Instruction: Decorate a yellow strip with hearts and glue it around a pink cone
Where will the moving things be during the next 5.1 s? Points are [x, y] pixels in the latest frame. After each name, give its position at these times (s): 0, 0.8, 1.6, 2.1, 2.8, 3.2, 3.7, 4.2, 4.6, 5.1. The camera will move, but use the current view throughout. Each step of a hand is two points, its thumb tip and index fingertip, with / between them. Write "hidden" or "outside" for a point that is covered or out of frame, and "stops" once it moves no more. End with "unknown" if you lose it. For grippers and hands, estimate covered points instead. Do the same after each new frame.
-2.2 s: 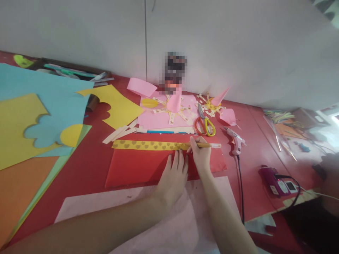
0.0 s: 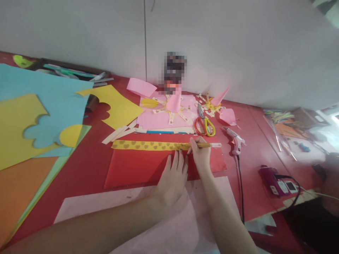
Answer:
gold pen with clear cap: [200, 145] [200, 146] [201, 146] [200, 145] [200, 146] [201, 146] [202, 145] [210, 147] [201, 146] [201, 146]
right hand: [192, 139]/[194, 147] [192, 139]/[195, 147] [193, 138]/[195, 147] [194, 138]/[195, 146] [193, 139]/[195, 147] [193, 139]/[195, 147] [195, 138]/[196, 146] [202, 138]/[202, 147] [192, 138]/[193, 147] [193, 139]/[195, 148]

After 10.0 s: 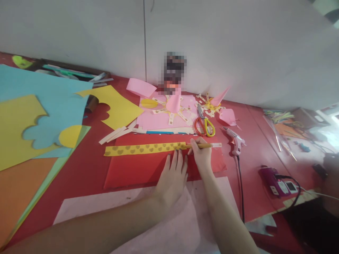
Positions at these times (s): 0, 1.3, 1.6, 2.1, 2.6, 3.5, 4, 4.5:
gold pen with clear cap: [200, 146] [202, 144] [203, 143] [203, 143] [206, 142] [201, 145] stops
right hand: [193, 140]/[195, 148] [195, 137]/[196, 146] [196, 136]/[197, 144] [195, 135]/[197, 144] [201, 134]/[197, 142] [193, 137]/[196, 148] stops

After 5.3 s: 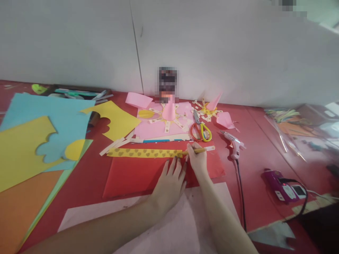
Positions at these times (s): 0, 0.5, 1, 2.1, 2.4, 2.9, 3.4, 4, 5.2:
left hand: [185, 179]/[185, 164] [185, 179]/[185, 164] [185, 179]/[185, 163] [185, 179]/[185, 163] [185, 179]/[185, 163] [186, 179]/[185, 163] [187, 182]/[190, 170] [186, 176]/[181, 161] [186, 176]/[181, 160]

